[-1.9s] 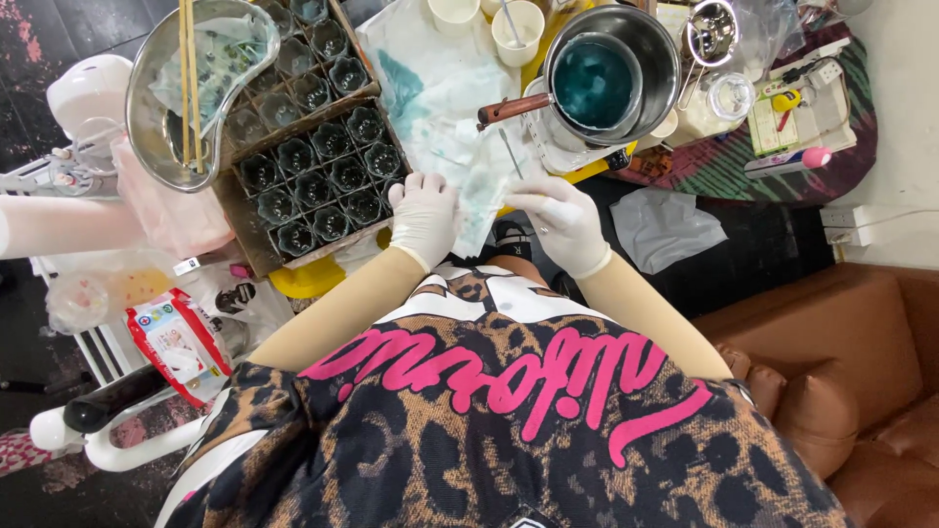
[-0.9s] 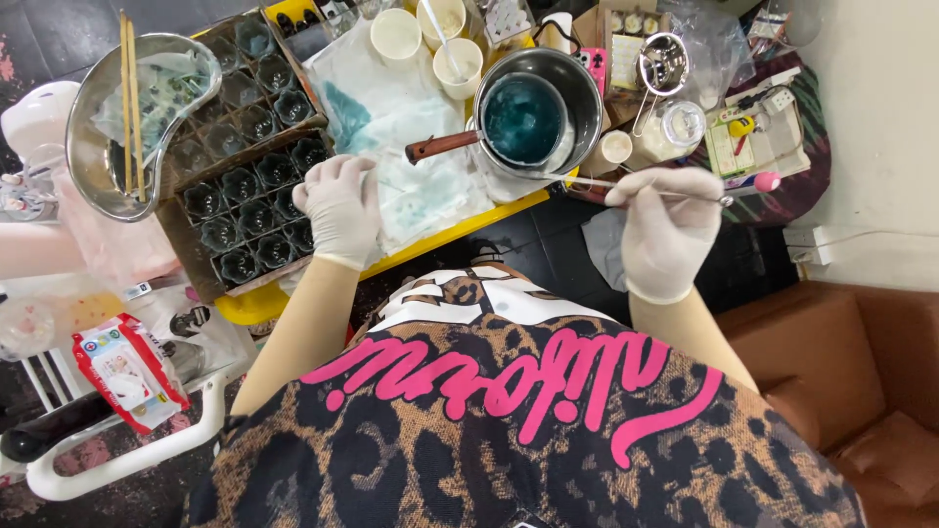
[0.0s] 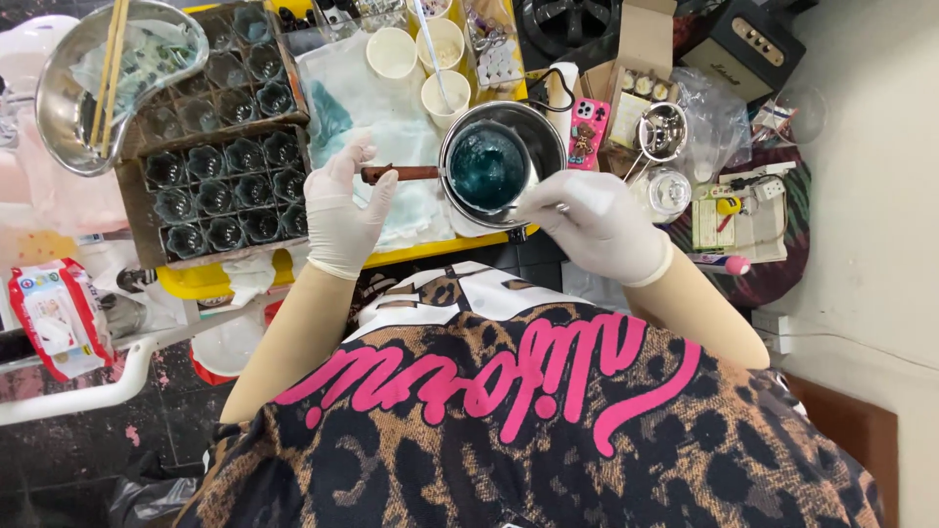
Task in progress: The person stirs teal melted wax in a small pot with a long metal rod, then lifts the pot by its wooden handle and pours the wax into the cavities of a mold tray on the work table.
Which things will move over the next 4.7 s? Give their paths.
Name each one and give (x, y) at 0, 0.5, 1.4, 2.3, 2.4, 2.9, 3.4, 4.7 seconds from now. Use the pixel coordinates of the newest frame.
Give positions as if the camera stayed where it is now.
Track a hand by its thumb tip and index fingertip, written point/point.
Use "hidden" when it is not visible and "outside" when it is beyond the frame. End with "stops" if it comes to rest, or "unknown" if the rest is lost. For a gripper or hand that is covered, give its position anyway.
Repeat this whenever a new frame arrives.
long metal stirring rod: (528, 210) (493, 182) (431, 135) (462, 93) (462, 93) (512, 95) (509, 165) (439, 164)
left hand: (394, 178)/(367, 139) (395, 176)/(379, 145) (386, 175)/(372, 149) (388, 175)/(375, 150) (388, 176)/(375, 151) (388, 175)/(375, 150) (390, 176)/(379, 152) (394, 176)/(384, 153)
right hand: (528, 211)/(530, 200) (434, 192)/(431, 187) (426, 139)/(423, 137) (464, 56)/(462, 54) (464, 50)/(462, 54) (515, 73)/(519, 70) (505, 170)/(499, 165) (432, 173)/(420, 166)

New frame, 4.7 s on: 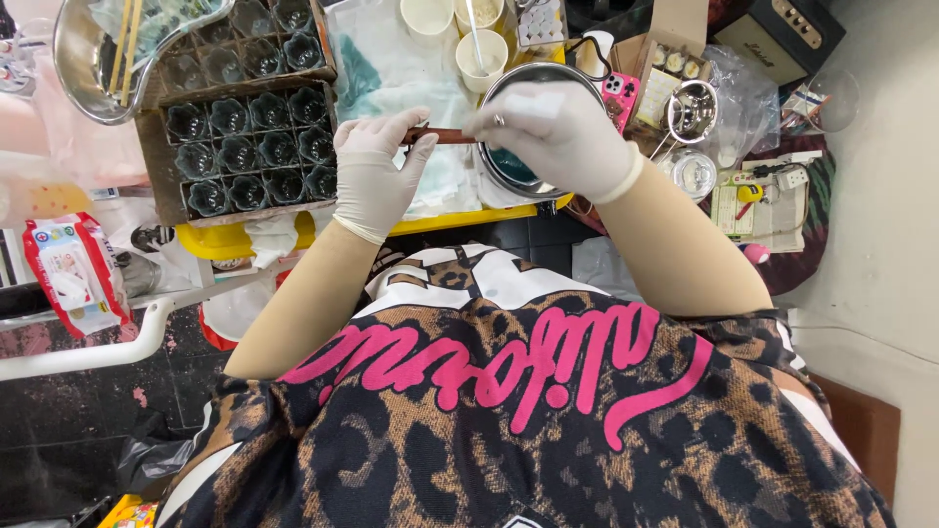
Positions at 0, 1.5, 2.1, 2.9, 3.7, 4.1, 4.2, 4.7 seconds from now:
long metal stirring rod: (496, 126) (519, 159) (535, 100) (449, 162) (508, 33) (552, 40) (570, 48) (633, 66)
small pot with wooden handle: (521, 144) (522, 133) (520, 135) (519, 125) (526, 125) (534, 120) (540, 123) (551, 122)
left hand: (435, 140)/(425, 115) (432, 141)/(425, 116) (426, 141)/(419, 117) (424, 144)/(416, 117) (431, 136)/(427, 112) (441, 136)/(437, 114) (445, 137)/(440, 116) (455, 133)/(452, 113)
right hand: (487, 136)/(475, 127) (517, 168)/(494, 161) (531, 103)/(519, 93) (458, 170)/(438, 162) outside/(513, 6) outside outside (652, 34)/(652, 39)

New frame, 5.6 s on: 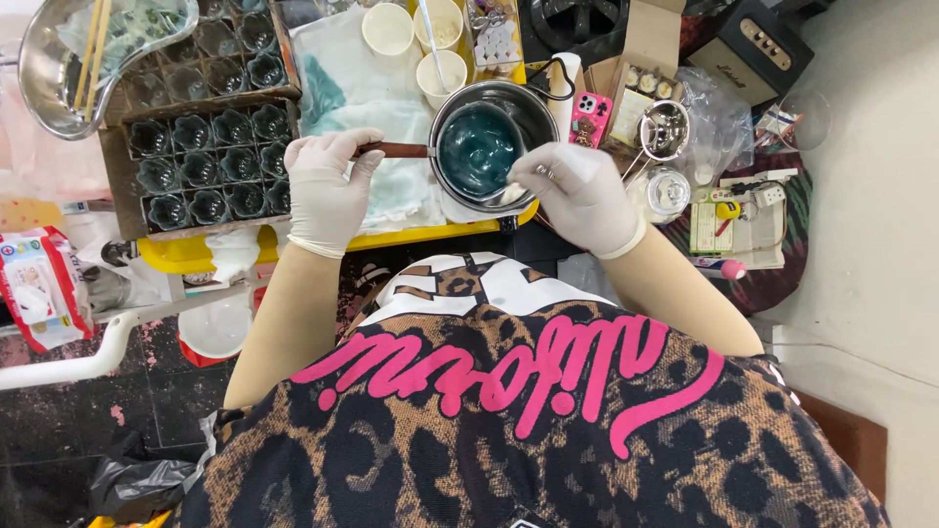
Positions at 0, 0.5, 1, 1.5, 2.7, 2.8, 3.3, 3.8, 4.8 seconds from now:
long metal stirring rod: (518, 179) (487, 127) (458, 149) (460, 151) (457, 154) (454, 156) (460, 168) (465, 157) (466, 156)
small pot with wooden handle: (480, 150) (468, 147) (456, 149) (442, 145) stops
left hand: (381, 154)/(378, 137) (371, 154)/(368, 138) (363, 155)/(360, 140) (350, 151)/(346, 132) (344, 151)/(340, 134) (344, 152)/(342, 135) (346, 149)/(342, 131) stops
right hand: (520, 175)/(520, 169) (480, 128)/(479, 118) (456, 151)/(447, 145) (457, 151)/(455, 147) (450, 161)/(446, 155) (446, 160)/(442, 153) (457, 167)/(453, 161) (460, 162)/(459, 155) (462, 163)/(456, 152)

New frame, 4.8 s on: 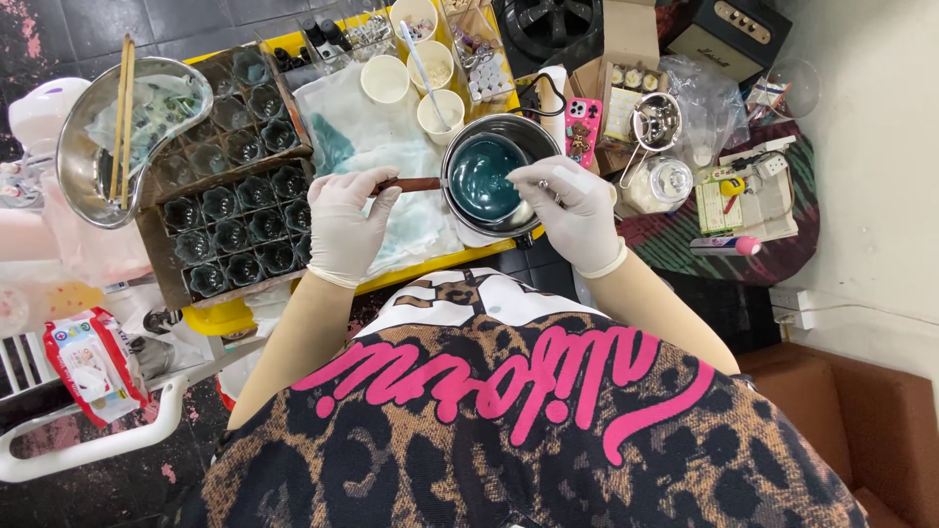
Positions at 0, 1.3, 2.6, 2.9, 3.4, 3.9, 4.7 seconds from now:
long metal stirring rod: (524, 182) (523, 195) (527, 203) (509, 181) (507, 197) (500, 208) (494, 192)
right hand: (521, 188)/(514, 179) (514, 200)/(508, 192) (518, 205)/(512, 187) (510, 192)/(499, 175) (503, 199)/(492, 184) (494, 204)/(484, 194) (484, 192)/(473, 180)

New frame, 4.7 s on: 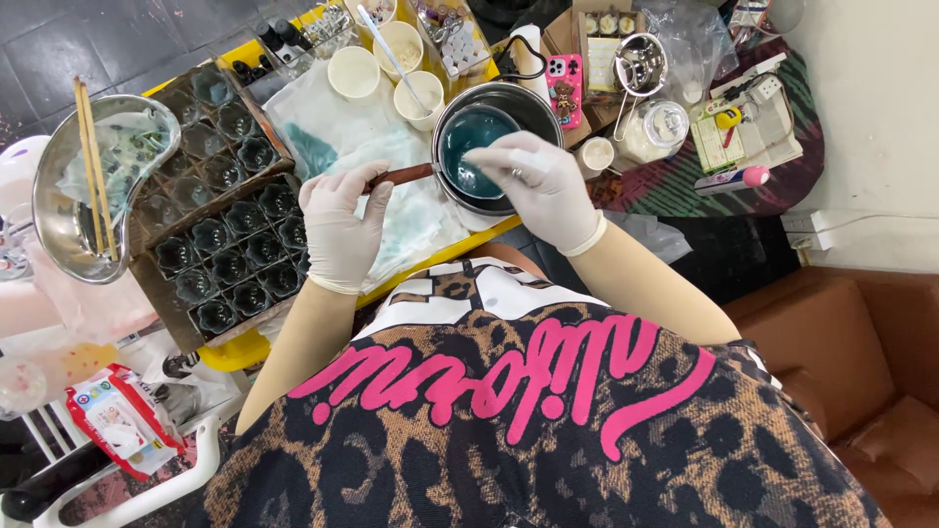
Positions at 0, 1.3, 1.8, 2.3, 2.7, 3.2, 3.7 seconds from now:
long metal stirring rod: (496, 170) (517, 180) (533, 168) (494, 184) (462, 172) (429, 190) (402, 187)
small pot with wooden handle: (481, 153) (485, 154) (474, 164) (446, 165) (415, 161) (396, 155) (390, 152)
left hand: (391, 186)/(383, 168) (395, 189)/(389, 169) (382, 200)/(375, 179) (355, 196)/(350, 177) (321, 196)/(319, 173) (306, 195)/(304, 169) (299, 195)/(300, 170)
right hand: (485, 172)/(473, 162) (509, 183)/(493, 172) (531, 175)/(520, 161) (492, 195)/(480, 180) (463, 178)/(449, 164) (428, 194)/(413, 182) (399, 191)/(387, 178)

